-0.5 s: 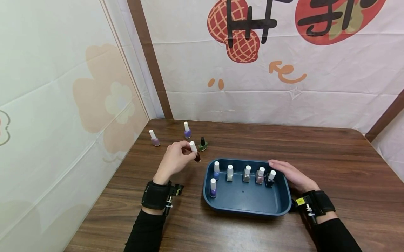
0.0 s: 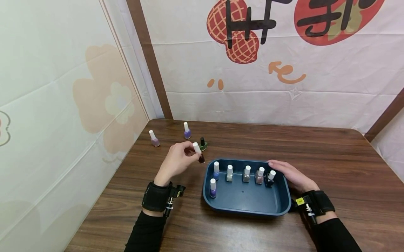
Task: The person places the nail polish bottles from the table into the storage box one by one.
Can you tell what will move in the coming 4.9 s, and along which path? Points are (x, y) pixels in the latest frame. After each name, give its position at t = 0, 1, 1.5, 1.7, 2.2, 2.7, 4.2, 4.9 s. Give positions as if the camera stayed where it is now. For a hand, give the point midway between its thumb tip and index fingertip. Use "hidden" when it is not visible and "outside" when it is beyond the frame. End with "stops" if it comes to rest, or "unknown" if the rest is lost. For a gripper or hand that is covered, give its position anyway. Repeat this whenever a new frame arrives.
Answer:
dark red nail polish bottle: (199, 153) (220, 167) (226, 175) (228, 178) (230, 184) (231, 187) stops
left hand: (190, 154) (211, 168) (218, 175) (220, 178) (222, 184) (222, 187) stops

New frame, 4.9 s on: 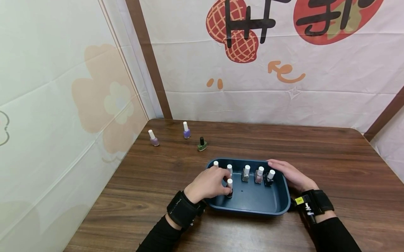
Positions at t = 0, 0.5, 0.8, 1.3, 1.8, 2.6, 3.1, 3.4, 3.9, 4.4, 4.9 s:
left hand: (222, 187) (219, 171) (199, 154) (169, 143) (146, 141) (144, 136) (146, 137) stops

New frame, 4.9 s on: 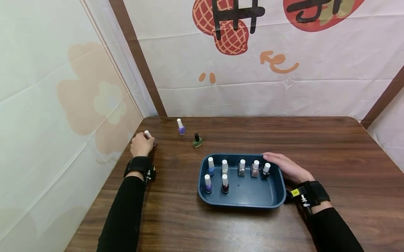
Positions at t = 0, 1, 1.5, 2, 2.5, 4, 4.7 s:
pale mauve nail polish bottle: (150, 137) (158, 134) (168, 133) (177, 134) (188, 135) (225, 153) (238, 163)
left hand: (142, 138) (150, 136) (160, 136) (169, 135) (181, 136) (214, 153) (228, 164)

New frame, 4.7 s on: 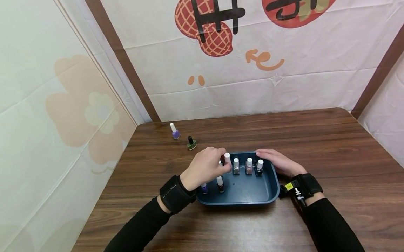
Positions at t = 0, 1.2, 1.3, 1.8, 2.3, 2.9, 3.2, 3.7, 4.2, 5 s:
pale mauve nail polish bottle: (228, 162) (237, 177) (236, 178) (236, 181) stops
left hand: (219, 163) (229, 178) (228, 179) (229, 180) (229, 181) (228, 183) (228, 182) (229, 183) (230, 172) (191, 138)

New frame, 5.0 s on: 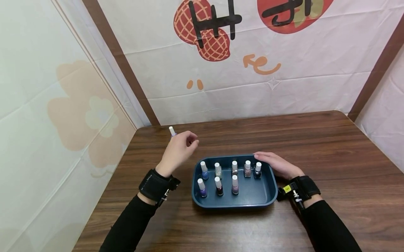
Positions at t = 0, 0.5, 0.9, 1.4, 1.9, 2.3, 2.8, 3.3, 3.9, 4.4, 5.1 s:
left hand: (190, 141) (182, 138) (179, 139) (180, 143) (182, 145) stops

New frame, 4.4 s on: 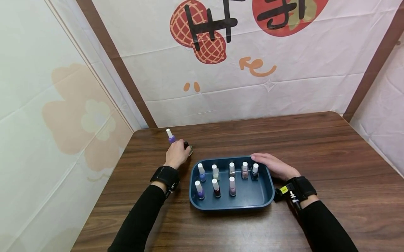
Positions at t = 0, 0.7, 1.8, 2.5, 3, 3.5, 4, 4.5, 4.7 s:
green nail polish bottle with black cap: (188, 148) (190, 149) (192, 149) (194, 149) (196, 148) (198, 148) (202, 147) (206, 147) (208, 148)
left hand: (179, 147) (181, 148) (183, 149) (186, 148) (188, 148) (190, 147) (194, 147) (197, 147) (199, 147)

